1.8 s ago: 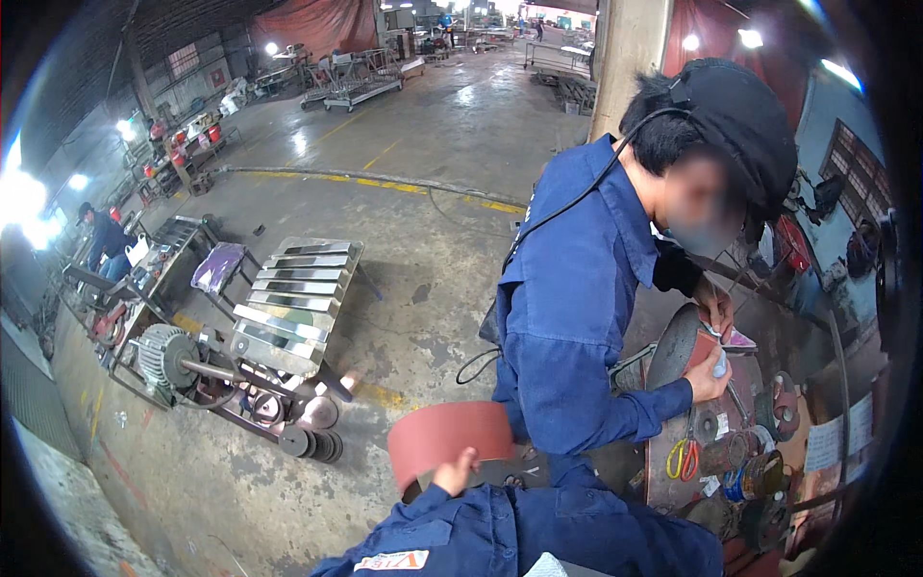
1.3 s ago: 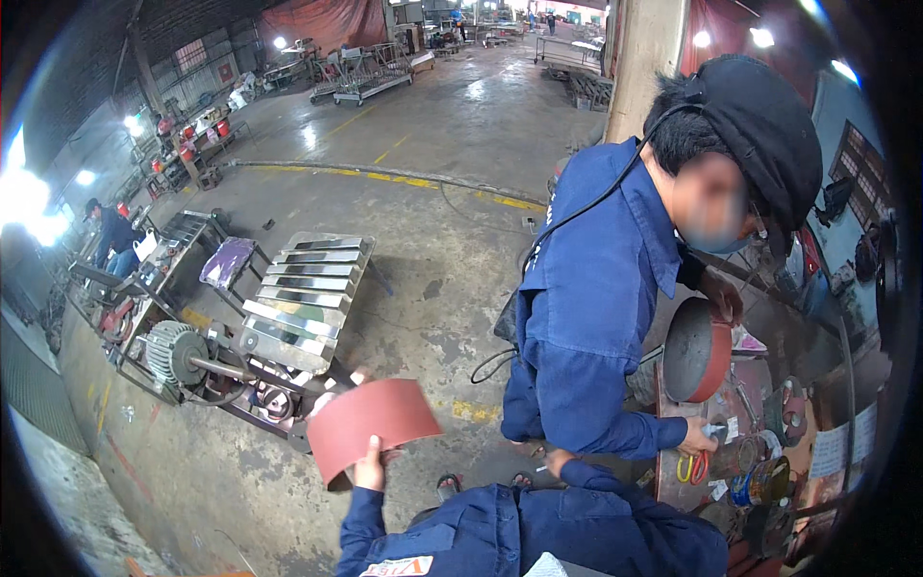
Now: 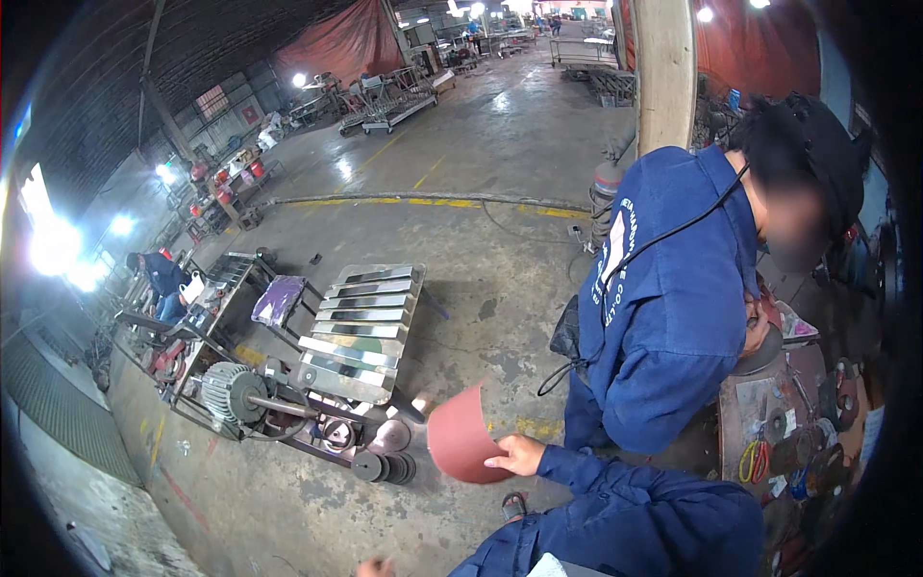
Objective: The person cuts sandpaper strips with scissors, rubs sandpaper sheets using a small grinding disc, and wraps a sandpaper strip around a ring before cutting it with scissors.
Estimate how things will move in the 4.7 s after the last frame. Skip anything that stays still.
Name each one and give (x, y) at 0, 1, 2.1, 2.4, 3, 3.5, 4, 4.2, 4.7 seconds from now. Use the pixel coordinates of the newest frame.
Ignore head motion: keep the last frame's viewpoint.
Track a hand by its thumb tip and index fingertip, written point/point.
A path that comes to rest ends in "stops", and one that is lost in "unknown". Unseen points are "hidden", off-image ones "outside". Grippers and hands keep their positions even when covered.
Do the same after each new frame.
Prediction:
wide red sandpaper strip with tan backing: (461, 437) (571, 485) (737, 572) (730, 572) (704, 544) (675, 566) (687, 557) (692, 557) (645, 520)
thick grey-green polishing wheel: (774, 527) (774, 527) (779, 523) (804, 516) (758, 514) (716, 514) (758, 530) (748, 530) (665, 514)
left hand: (415, 547)/(405, 549) (542, 480)/(548, 477) (739, 548)/(765, 535) (749, 552)/(785, 513) (685, 511)/(689, 477) (648, 481)/(650, 456) (671, 549)/(686, 477) (666, 556)/(679, 489) (616, 518)/(595, 485)
right hand: (489, 464)/(487, 455) (585, 528)/(603, 495) outside outside (727, 532)/(728, 533) (693, 562)/(699, 561) (706, 550)/(711, 550) (736, 542)/(720, 532) (679, 506)/(676, 506)

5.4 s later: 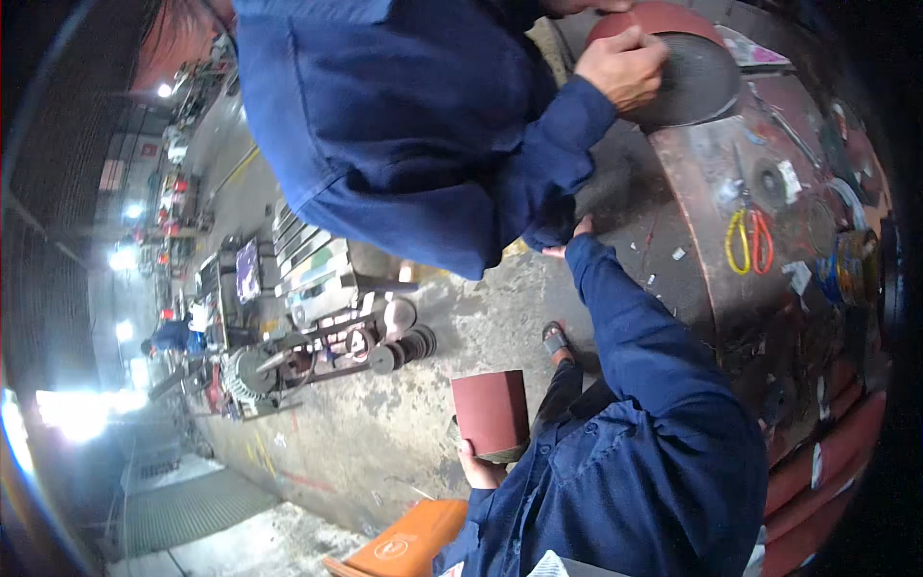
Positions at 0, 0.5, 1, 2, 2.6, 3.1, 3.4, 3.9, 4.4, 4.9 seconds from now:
wide red sandpaper strip with tan backing: (490, 413) (501, 405) (511, 395) (620, 390) (600, 391) (596, 397) (619, 397) (649, 403) (675, 406) (646, 393)
thick grey-green polishing wheel: (498, 453) (515, 449) (475, 411) (609, 308) (585, 308) (588, 310) (613, 310) (656, 314) (758, 321) (759, 314)
left hand: (440, 426)/(451, 411) (476, 443)/(479, 429) (484, 424)/(468, 414) (590, 343)/(587, 302) (581, 359)/(566, 300) (593, 360)/(573, 296) (616, 362)/(606, 294) (653, 367)/(659, 299) (740, 357)/(736, 346) (652, 377)/(650, 368)
right hand: (590, 216)/(572, 228) (575, 218)/(558, 224) (575, 220)/(555, 223) (635, 364)/(642, 364) (614, 367)/(618, 362) (616, 368)/(622, 366) (638, 375)/(643, 375) (671, 384)/(674, 385) (699, 409)/(702, 413) (666, 368)/(667, 368)

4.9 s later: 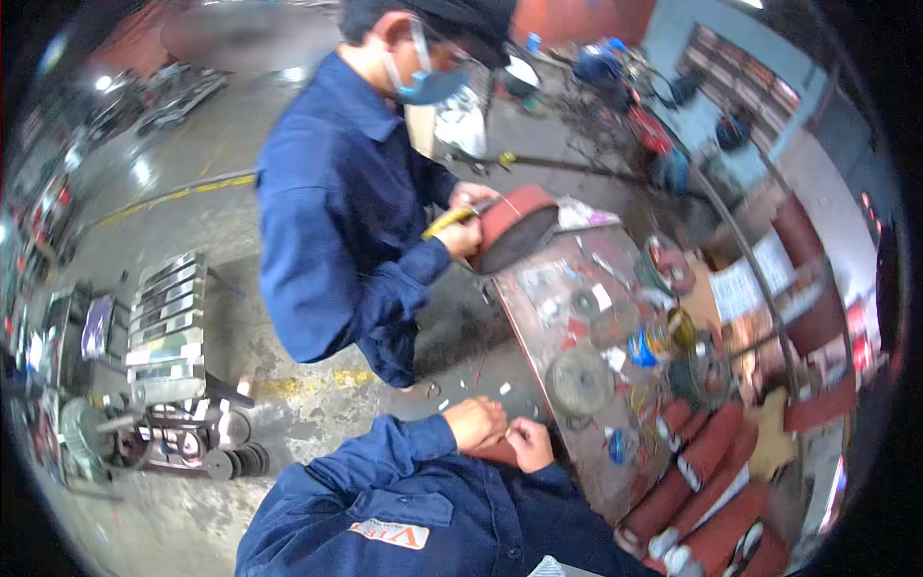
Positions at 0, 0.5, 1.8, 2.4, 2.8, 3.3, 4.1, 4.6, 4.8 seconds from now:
wide red sandpaper strip with tan backing: (498, 452) hidden (720, 448) hidden (757, 447) (757, 447) (757, 447) (745, 439) (744, 433)
narrow red sandpaper strip: hidden hidden (276, 431) (416, 404) (489, 390) (497, 380) (469, 378) (436, 413) (405, 432)
left hand: (499, 436)/(496, 429) (486, 448)/(480, 441) (275, 413)/(287, 428) (407, 411)/(409, 413) (485, 401)/(488, 391) (499, 385)/(494, 352) (474, 368)/(476, 365) (434, 404)/(435, 399) (402, 412)/(404, 404)
right hand: (509, 432)/(510, 433) (461, 415)/(450, 413) (862, 413)/(842, 405) unknown

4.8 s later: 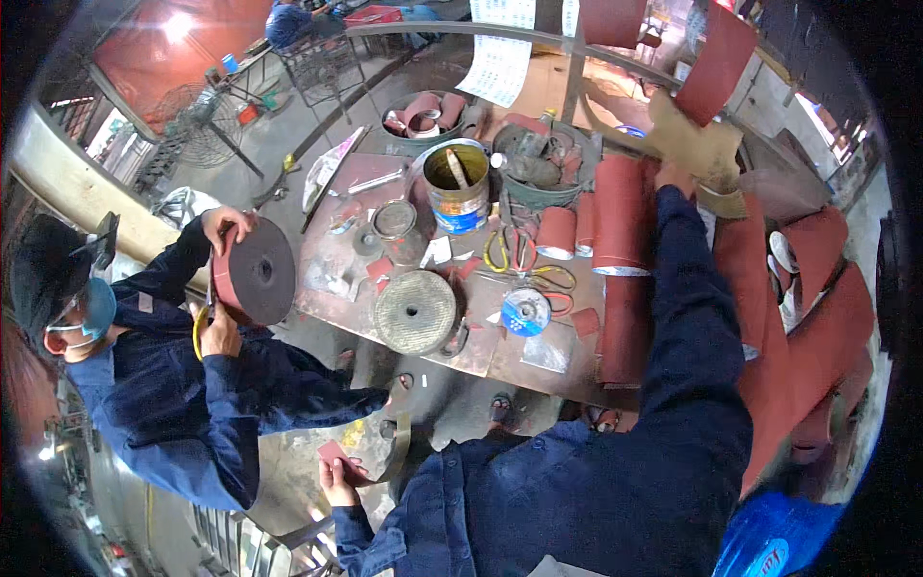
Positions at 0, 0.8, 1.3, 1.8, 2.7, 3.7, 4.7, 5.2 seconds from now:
wide red sandpaper strip with tan backing: (666, 163) (676, 199) stops
narrow red sandpaper strip: (353, 467) (458, 371) stops
small grinding disc with blue label: (525, 312) (520, 308) (605, 331) (573, 344) (556, 315) (566, 346) (551, 310) (559, 334)
left hand: (334, 458)/(333, 449) (451, 384)/(456, 358) (527, 358)/(539, 338) (533, 372)/(540, 355) (539, 373)/(543, 352) (542, 372)/(542, 346) stops
right hand: (662, 160)/(671, 156) (518, 326)/(525, 292) (612, 330)/(624, 322) (563, 348)/(582, 342) (545, 318)/(567, 313) (554, 344)/(576, 335) (542, 319)/(559, 312) (545, 342)/(563, 332)

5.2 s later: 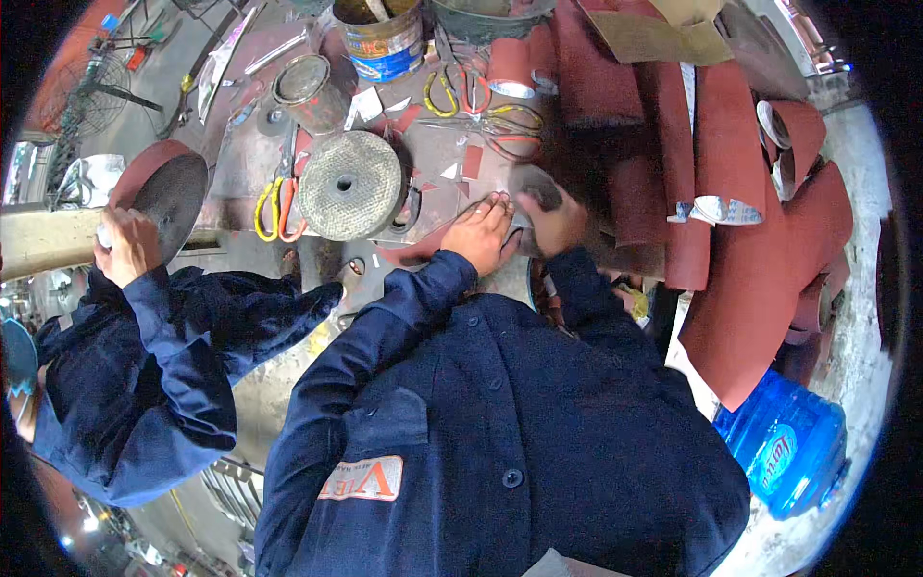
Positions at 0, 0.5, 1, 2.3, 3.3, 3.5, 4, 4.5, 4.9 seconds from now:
small grinding disc with blue label: (534, 189) (547, 204) (531, 170) (536, 186) (517, 166) (539, 197) (524, 167) stops
right hand: (518, 199)/(537, 186) (530, 207)/(548, 194) (516, 174)/(537, 167) (521, 197)/(540, 181) (507, 172)/(520, 160) (524, 201)/(531, 182) (513, 177)/(528, 161) (515, 185)/(527, 170) (509, 185)/(521, 170)

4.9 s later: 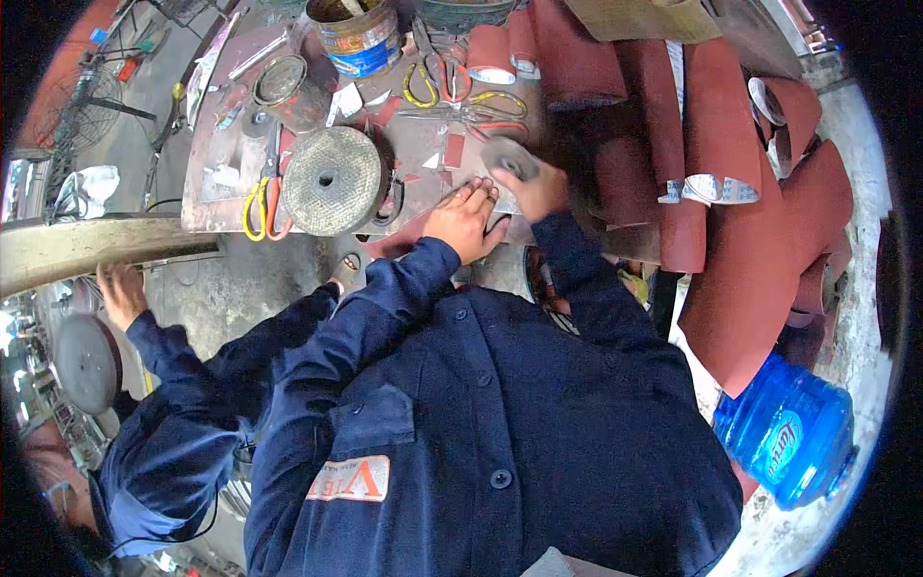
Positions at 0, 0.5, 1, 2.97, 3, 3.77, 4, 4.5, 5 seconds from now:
small grinding disc with blue label: (509, 160) (522, 188) (503, 156) (498, 148) (497, 149) (504, 150) (526, 185) (512, 167) (496, 149)
right hand: (493, 173)/(506, 157) (503, 188)/(516, 172) (490, 168)/(506, 152) (490, 169)/(511, 164) (485, 162)/(505, 156) (492, 162)/(512, 149) (507, 186)/(522, 173) (500, 172)/(516, 162) (485, 156)/(500, 149)

